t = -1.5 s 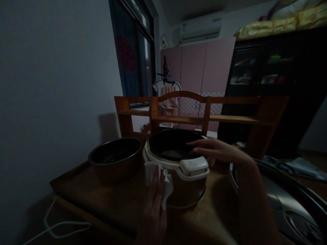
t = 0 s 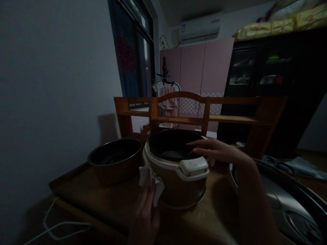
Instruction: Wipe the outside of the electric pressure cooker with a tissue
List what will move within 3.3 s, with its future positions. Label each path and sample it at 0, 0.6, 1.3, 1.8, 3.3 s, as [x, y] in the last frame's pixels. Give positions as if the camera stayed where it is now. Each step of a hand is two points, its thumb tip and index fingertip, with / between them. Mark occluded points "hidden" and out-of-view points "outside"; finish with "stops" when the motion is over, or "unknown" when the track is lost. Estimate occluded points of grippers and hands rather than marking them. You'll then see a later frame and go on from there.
white tissue: [151, 182] [152, 190] [151, 195] [143, 195] [151, 182]
left hand: [152, 202]/[155, 182] [150, 208]/[155, 187] [151, 209]/[154, 196] [144, 225]/[146, 203] [160, 201]/[156, 186]

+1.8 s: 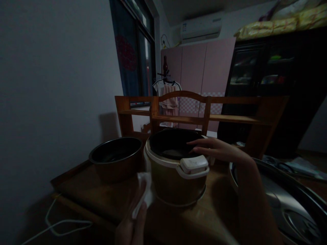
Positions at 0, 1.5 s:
white tissue: [144, 192] [152, 180]
left hand: [144, 220]/[146, 200] [160, 198]/[156, 183]

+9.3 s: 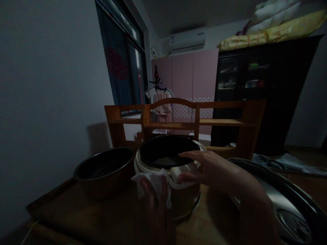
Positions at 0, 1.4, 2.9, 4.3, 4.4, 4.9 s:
white tissue: [152, 185] [142, 181] [142, 186] stops
left hand: [168, 199]/[164, 178] [161, 195]/[154, 182] [168, 201]/[160, 187] [162, 199]/[155, 187] stops

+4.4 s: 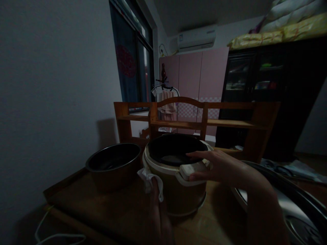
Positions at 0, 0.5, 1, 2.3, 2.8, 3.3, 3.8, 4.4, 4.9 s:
white tissue: [151, 181] [152, 181] hidden [162, 182] [163, 182] [163, 181] [164, 183] [164, 182] [178, 189]

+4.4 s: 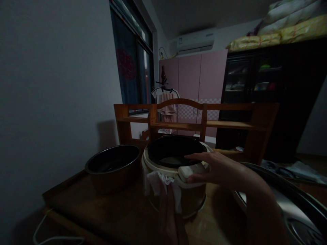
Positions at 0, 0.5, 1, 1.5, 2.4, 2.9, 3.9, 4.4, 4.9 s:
white tissue: [163, 184] [177, 191] [188, 194] [193, 197] [188, 194] [171, 173] [168, 175] [167, 176] [168, 178]
left hand: [174, 208]/[168, 187] [198, 219]/[187, 196] [208, 217]/[199, 196] [206, 217]/[201, 194] [203, 220]/[195, 199] [187, 203]/[171, 178] unknown

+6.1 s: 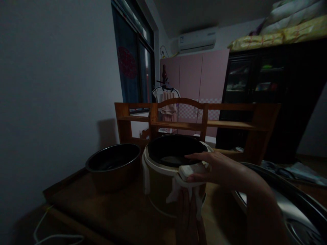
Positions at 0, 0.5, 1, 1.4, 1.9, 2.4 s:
white tissue: [185, 192] [155, 172] [166, 173] [165, 179] [149, 184] [150, 196]
left hand: [194, 215]/[194, 194] [170, 190]/[158, 174] [175, 195]/[171, 174] [170, 203]/[169, 182] [169, 207]/[163, 191] [170, 217]/[162, 198]

